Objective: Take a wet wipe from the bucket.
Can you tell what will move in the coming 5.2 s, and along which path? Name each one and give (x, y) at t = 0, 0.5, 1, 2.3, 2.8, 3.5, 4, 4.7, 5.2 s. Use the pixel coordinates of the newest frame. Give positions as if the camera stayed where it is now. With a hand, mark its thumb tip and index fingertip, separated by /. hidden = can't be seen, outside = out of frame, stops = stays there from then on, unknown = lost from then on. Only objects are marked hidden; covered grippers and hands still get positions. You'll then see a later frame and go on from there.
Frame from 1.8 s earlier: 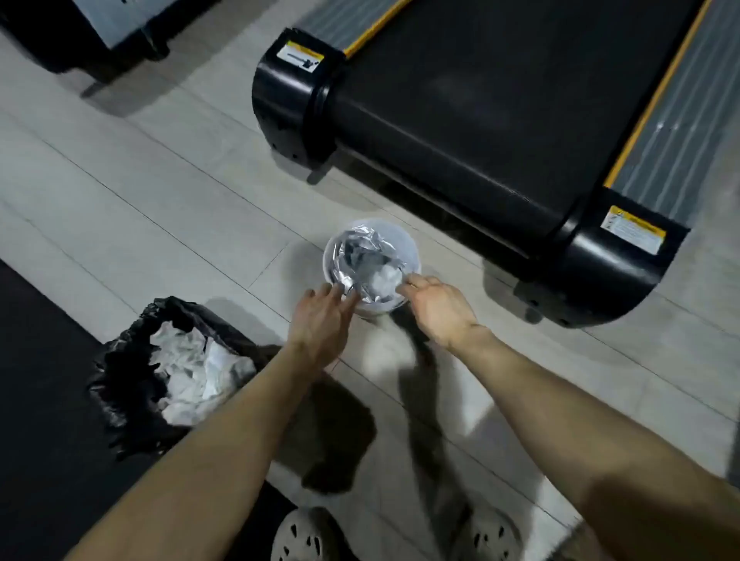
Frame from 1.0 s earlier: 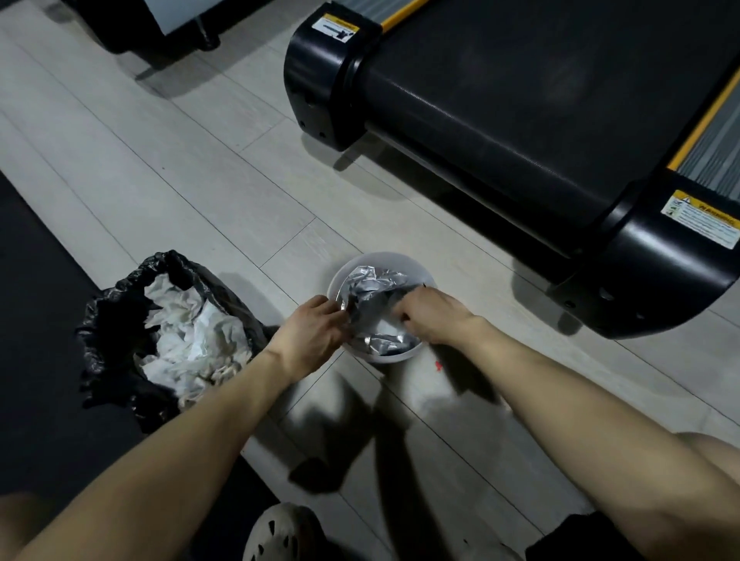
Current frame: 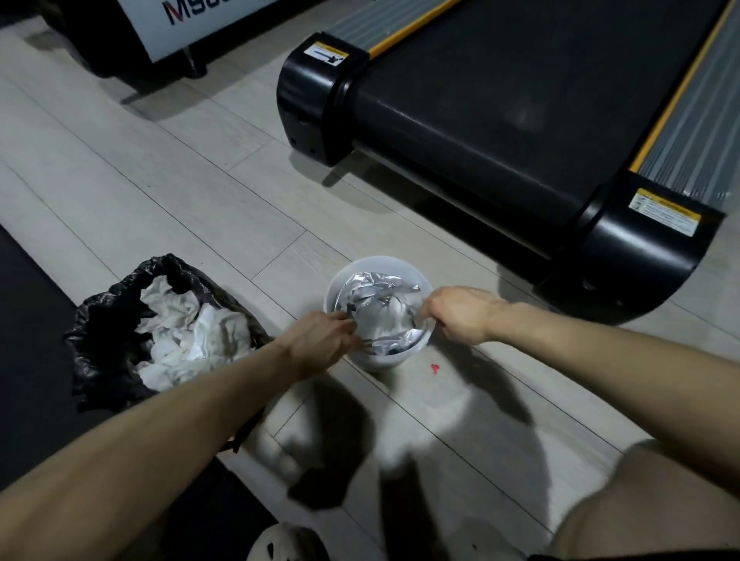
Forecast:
white wet wipe: (391, 315) hidden hidden (407, 297) (404, 290) (387, 269) (377, 259) (355, 240) (364, 239)
left hand: (354, 343)/(357, 343) (414, 324)/(414, 319) (374, 333)/(375, 327) (408, 292)/(407, 291) (383, 272)/(386, 269) (353, 236)/(362, 243) (340, 230)/(342, 224) (311, 211)/(312, 209) (349, 218)/(354, 217)
right hand: (444, 327)/(428, 330) (434, 362)/(425, 354) (410, 350)/(423, 339) (419, 293)/(419, 291) (434, 291)/(426, 270) (435, 304)/(434, 310) (444, 294)/(437, 300) (433, 301)/(445, 304) (435, 271)/(426, 270)

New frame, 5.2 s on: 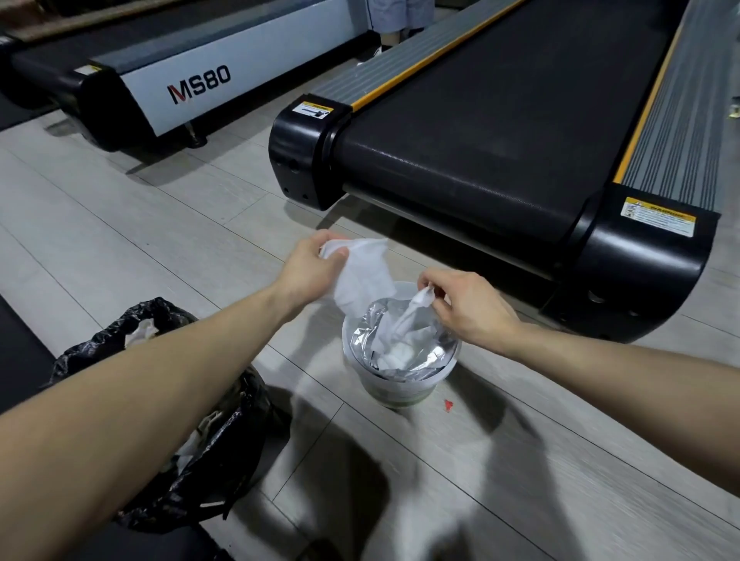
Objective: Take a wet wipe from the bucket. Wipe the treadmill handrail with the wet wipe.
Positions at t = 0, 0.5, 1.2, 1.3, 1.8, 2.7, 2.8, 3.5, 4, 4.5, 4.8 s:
white wet wipe: (361, 274) (388, 291) (471, 302) (497, 304) outside hidden hidden hidden hidden hidden hidden
left hand: (342, 247)/(347, 247) (384, 276)/(391, 276) (384, 315)/(390, 300) (393, 311)/(398, 297) unknown
right hand: (435, 295)/(425, 294) (403, 300)/(409, 232) (499, 287)/(461, 289) (534, 283)/(490, 284) unknown

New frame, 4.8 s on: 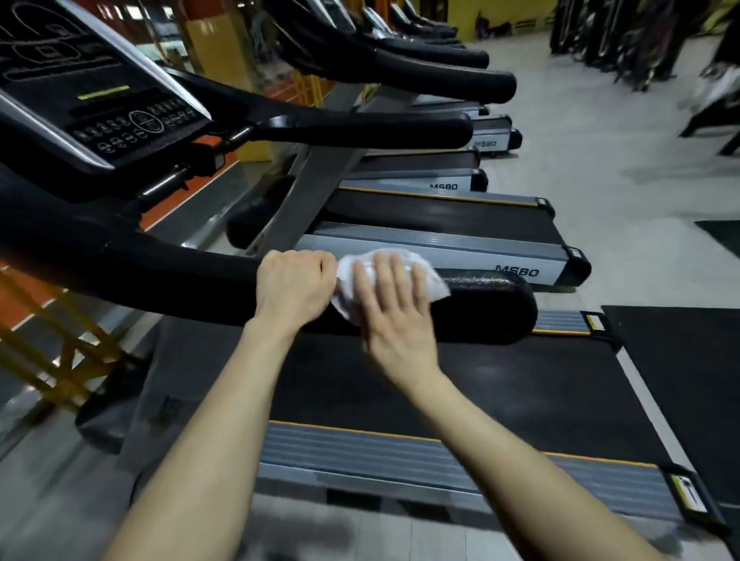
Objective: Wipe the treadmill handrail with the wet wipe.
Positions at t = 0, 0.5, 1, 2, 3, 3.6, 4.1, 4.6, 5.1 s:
white wet wipe: (385, 281) (376, 286) (376, 284) (351, 268) (192, 283) (154, 273) (103, 227) (89, 212) (101, 235)
left hand: (320, 258)/(313, 281) (315, 261)/(314, 272) (317, 259)/(318, 266) (321, 256)/(311, 281) (140, 247)/(155, 241) (57, 217)/(70, 217) (49, 217)/(45, 202) (36, 211)/(25, 194) (33, 210)/(29, 195)
right hand: (371, 307)/(373, 259) (357, 325)/(351, 278) (356, 322)/(356, 275) (338, 278)/(351, 264) (220, 292)/(184, 244) (173, 275)/(136, 260) (118, 234)/(94, 225) (81, 218)/(61, 201) (98, 240)/(69, 219)

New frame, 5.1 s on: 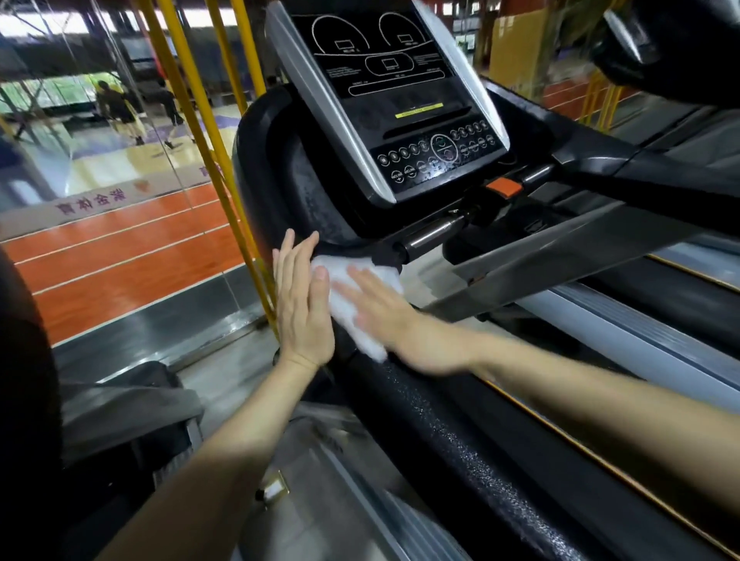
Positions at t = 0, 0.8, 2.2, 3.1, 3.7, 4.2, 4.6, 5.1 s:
white wet wipe: (357, 300) (341, 371) outside outside outside (387, 418) (317, 310) (329, 310)
left hand: (313, 265)/(317, 237) (326, 268)/(339, 251) (583, 468)/(525, 423) (581, 462)/(521, 418) (545, 442)/(519, 436) (288, 277)/(309, 256) (262, 246)/(259, 213) (268, 253)/(263, 208)
right hand: (353, 307)/(338, 270) (367, 406)/(338, 355) outside outside outside/(533, 559) (397, 479)/(354, 429) (327, 339)/(306, 290) (330, 326)/(298, 298)

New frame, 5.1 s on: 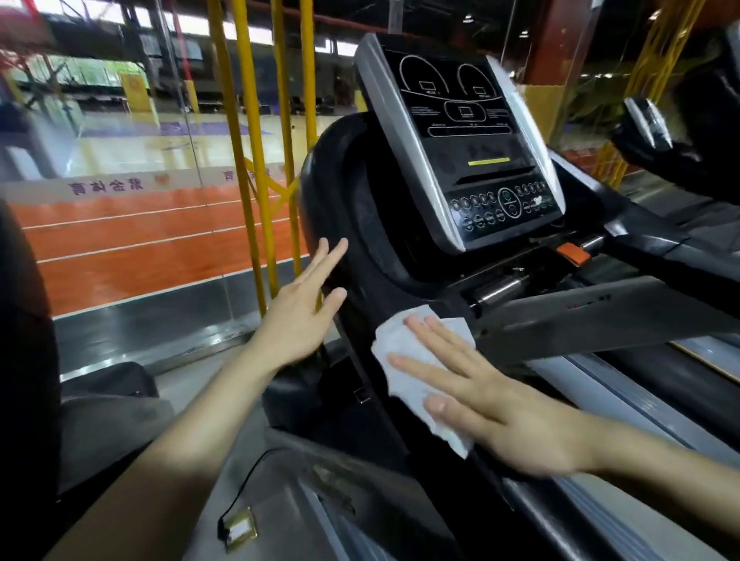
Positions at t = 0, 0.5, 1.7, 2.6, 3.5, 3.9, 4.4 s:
white wet wipe: (422, 370) (362, 320) (322, 218) (326, 135) (329, 135) (329, 136) (333, 149)
left hand: (341, 287)/(348, 238) (304, 255)/(320, 238) (339, 224)/(318, 201) (324, 146)/(328, 125) (334, 146)/(338, 122) (330, 153)/(342, 129) (333, 169)/(345, 142)
right hand: (420, 390)/(388, 351) (370, 353)/(330, 296) (375, 317)/(372, 260) (330, 240)/(338, 183) (331, 239)/(340, 182) (332, 239)/(337, 182) (357, 209)/(352, 201)

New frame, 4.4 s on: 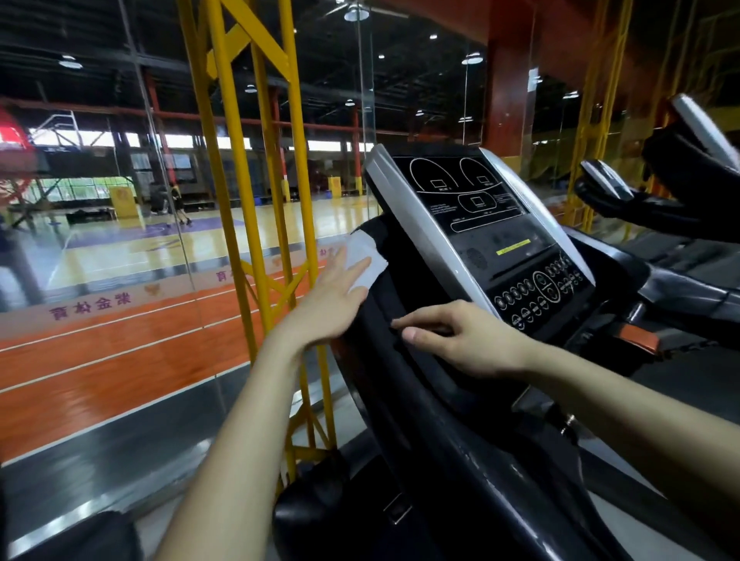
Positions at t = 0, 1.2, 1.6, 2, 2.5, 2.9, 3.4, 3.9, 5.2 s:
white wet wipe: (357, 263) (395, 394) (470, 378) (404, 348) (390, 310) (386, 295) (390, 312) (404, 353) (389, 298)
left hand: (361, 284)/(369, 252) (352, 264)/(357, 248) (359, 242)/(353, 225) (355, 245)/(351, 226) (359, 244)/(355, 224) (365, 243)/(355, 222) (368, 271)/(356, 236) (369, 286)/(354, 237) (359, 266)/(359, 237)
right hand: (405, 334)/(393, 322) (409, 413)/(418, 350) (481, 347)/(479, 360) (388, 374)/(379, 355) (375, 319)/(366, 297) (388, 322)/(381, 294) (408, 360)/(387, 307) (423, 396)/(394, 335) (386, 325)/(373, 298)

